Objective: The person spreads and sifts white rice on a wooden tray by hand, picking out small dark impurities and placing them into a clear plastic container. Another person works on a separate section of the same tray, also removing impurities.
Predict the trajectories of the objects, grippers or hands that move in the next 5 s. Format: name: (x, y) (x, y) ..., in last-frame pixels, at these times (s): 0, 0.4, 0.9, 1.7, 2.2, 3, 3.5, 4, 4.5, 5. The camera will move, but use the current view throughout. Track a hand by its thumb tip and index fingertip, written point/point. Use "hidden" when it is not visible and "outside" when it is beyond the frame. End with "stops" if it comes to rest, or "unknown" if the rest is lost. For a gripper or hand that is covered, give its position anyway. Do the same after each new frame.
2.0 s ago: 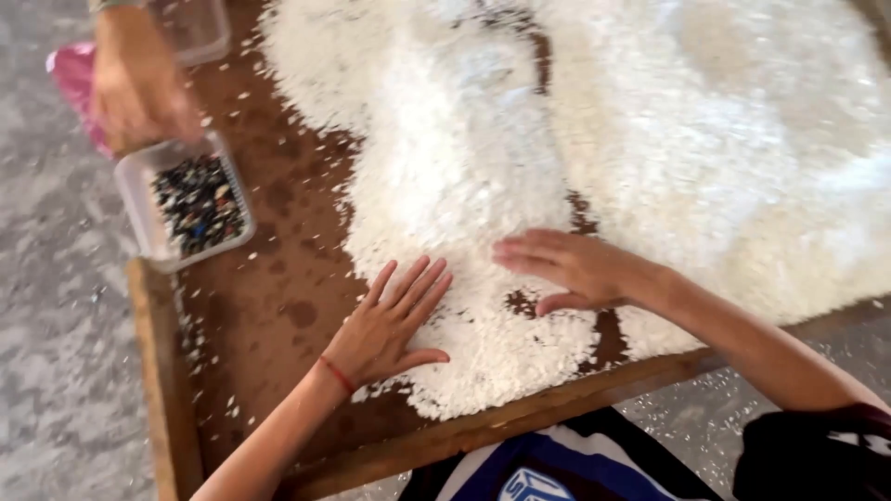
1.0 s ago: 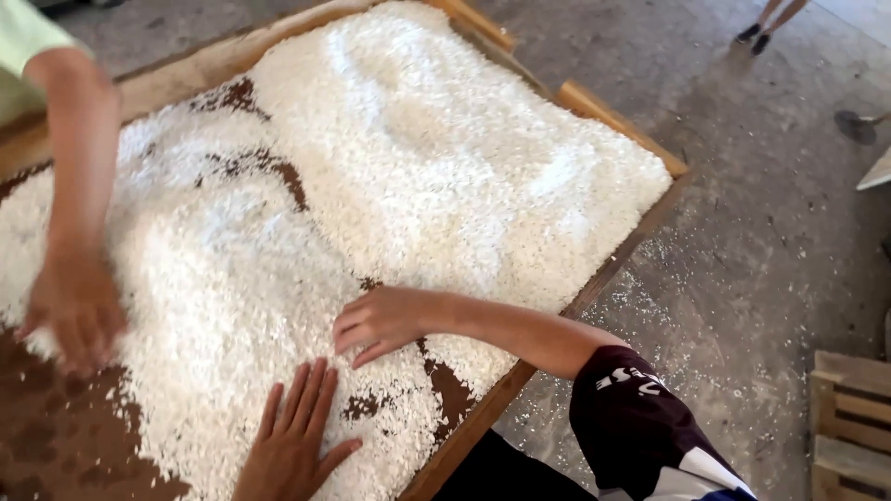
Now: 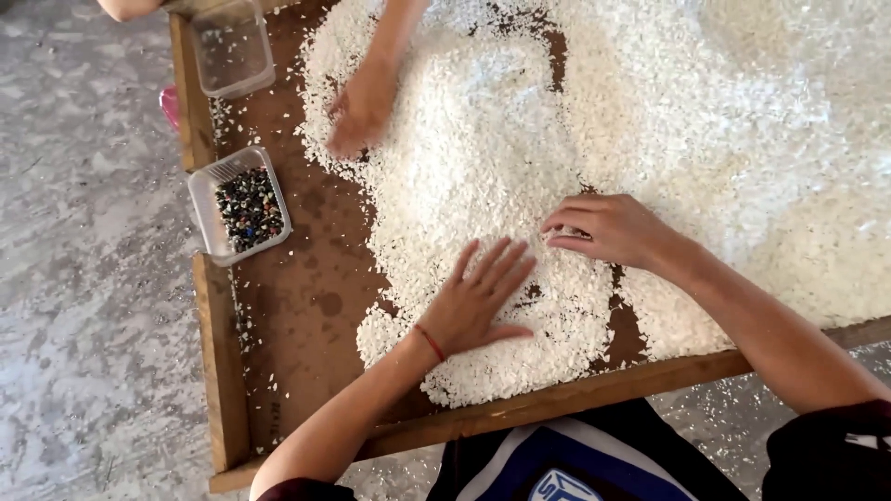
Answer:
pile of white rice: (473, 209) (480, 197) (480, 193) (480, 194) (481, 196) (481, 192) (484, 193) (478, 195) stops
left hand: (537, 343)/(537, 258) (503, 272)/(496, 221) (500, 276)/(491, 222) (495, 276)/(491, 226) (496, 276)/(490, 226) (494, 277)/(491, 229) (497, 278)/(494, 229) (434, 291)/(428, 235) (432, 302)/(414, 241) (434, 301)/(417, 238)
right hand: (550, 248)/(549, 231) (503, 211)/(503, 210) (495, 215)/(498, 198) (499, 213)/(498, 204) (497, 215)/(497, 205) (499, 215)/(503, 212) (501, 216)/(506, 216) (509, 177)/(522, 188) (191, 178)/(189, 182) (426, 152)/(424, 143)

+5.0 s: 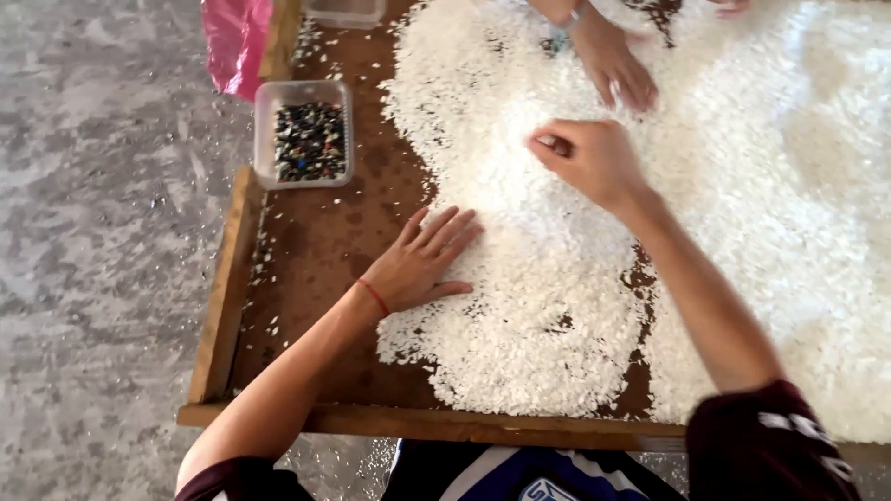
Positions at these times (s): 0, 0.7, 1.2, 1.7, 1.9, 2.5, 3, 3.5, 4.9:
pile of white rice: (529, 216) (519, 221) (519, 221) (519, 221) (516, 222) (527, 219) (526, 211) (529, 216) (557, 174)
right hand: (529, 151)/(529, 142) (565, 221)/(570, 215) (572, 220)/(570, 215) (557, 205)/(552, 199) (468, 153)/(467, 149) (552, 143)/(534, 124) (614, 253)/(602, 238) (602, 222)/(602, 208) (596, 235)/(588, 231)

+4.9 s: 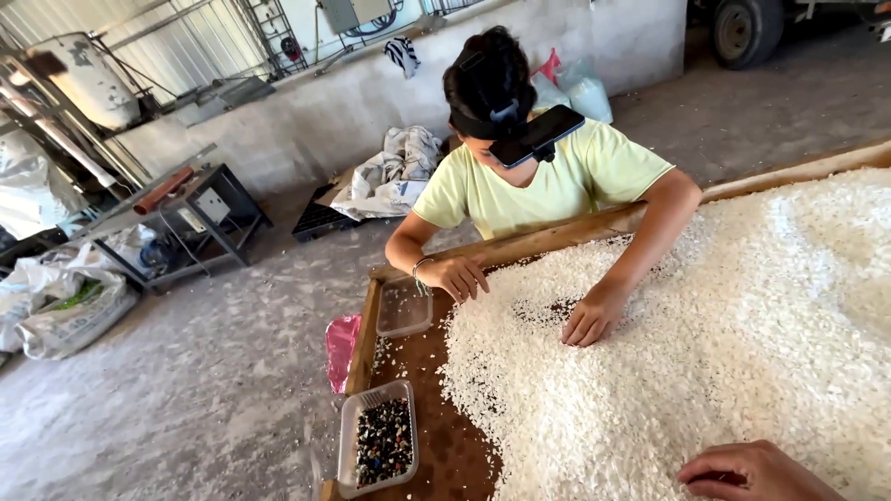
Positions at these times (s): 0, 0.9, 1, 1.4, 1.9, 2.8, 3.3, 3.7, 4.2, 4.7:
pile of white rice: (613, 424) (609, 489) (606, 491) (607, 475) (608, 473) (608, 494) (594, 491) (574, 486) stops
left hand: outside/(465, 484) outside outside outside outside outside outside outside stops
right hand: (690, 490)/(680, 486) (561, 484)/(563, 469) (487, 458)/(491, 445) (392, 433)/(395, 425) outside/(629, 484) outside outside outside outside outside

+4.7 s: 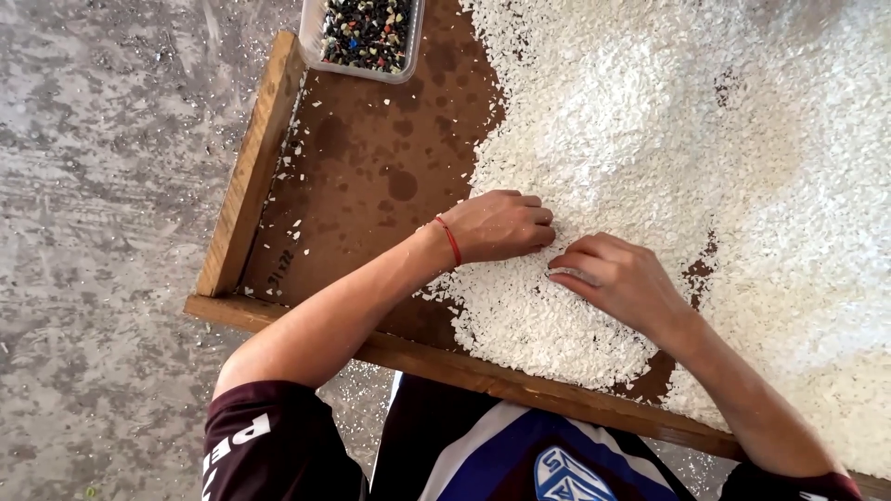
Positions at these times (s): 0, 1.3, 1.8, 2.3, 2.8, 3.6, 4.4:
pile of white rice: (592, 160) (592, 160) (592, 160) (592, 160) (582, 156) (622, 169) (590, 158)
left hand: (536, 246)/(534, 240) (540, 241)/(535, 240) (539, 241)/(538, 243) (543, 249)/(533, 246) (530, 233)/(528, 234) (488, 194)/(512, 122) (438, 204)/(420, 172)
right hand: (554, 279)/(557, 267) (572, 266)/(564, 268) (597, 245)/(589, 249) (462, 66)/(460, 75) (500, 81)/(496, 48) (539, 318)/(537, 254) (452, 252)/(461, 183)

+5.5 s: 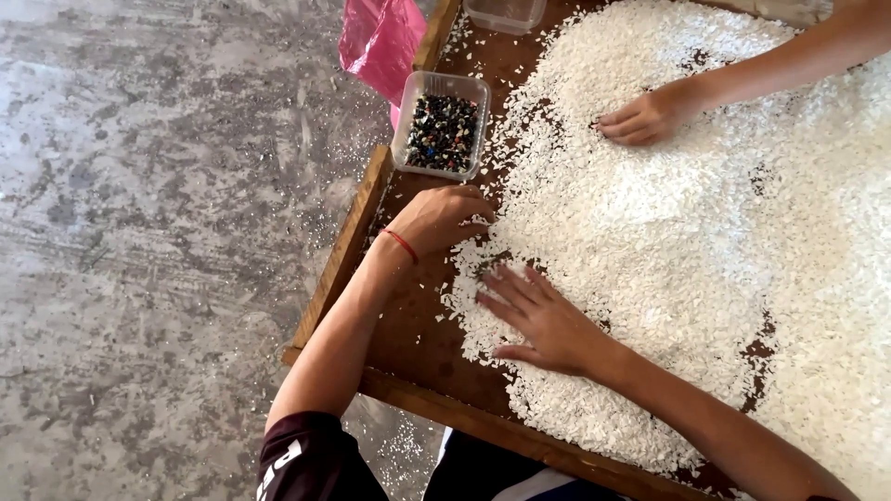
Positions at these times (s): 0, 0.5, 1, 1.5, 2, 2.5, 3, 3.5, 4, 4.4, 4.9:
pile of white rice: (620, 244) (636, 235) (637, 234) (647, 232) (647, 239) (638, 253) (657, 253) (643, 252) (639, 252) (641, 246) (635, 245)
left hand: (489, 229)/(491, 222) (548, 320)/(579, 253) (531, 341)/(562, 246) (547, 415)/(602, 338) (496, 398)/(547, 318) (558, 407)/(605, 334) (498, 410)/(560, 345) (490, 397)/(537, 316) (525, 433)/(581, 384) (530, 394)/(572, 317) (546, 365)/(580, 294)
right hand: (484, 357)/(476, 296) (570, 348)/(575, 285) (578, 373)/(587, 303) (640, 387)/(639, 324) (625, 438)/(601, 380) (616, 420)/(607, 355) (599, 377)/(621, 312) (625, 395)/(633, 332) (646, 381)/(639, 356) (581, 411)/(561, 347) (569, 413)/(549, 358)

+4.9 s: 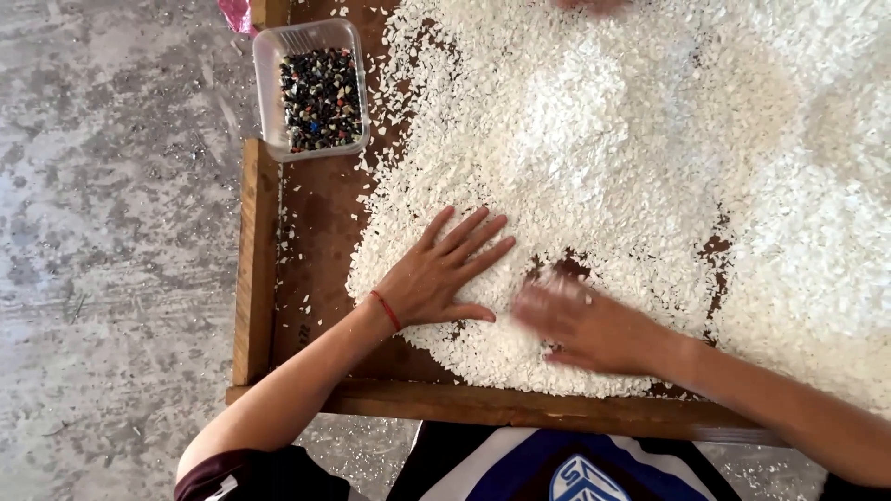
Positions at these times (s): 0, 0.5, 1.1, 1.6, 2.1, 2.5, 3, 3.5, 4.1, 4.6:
left hand: (496, 327)/(517, 240) (493, 325)/(510, 229) (494, 315)/(506, 225) (490, 318)/(498, 216) (488, 320)/(499, 216) (491, 326)/(503, 233) (495, 293)/(488, 219) (554, 332)/(571, 237) (540, 316)/(543, 210) (539, 311)/(543, 209)
right hand: (534, 363)/(504, 312) (540, 373)/(510, 319) (541, 342)/(519, 281) (531, 366)/(505, 301) (563, 280)/(561, 206) (530, 288)/(519, 220) (547, 349)/(512, 287) (582, 353)/(551, 294) (590, 316)/(589, 255) (623, 282)/(621, 237)

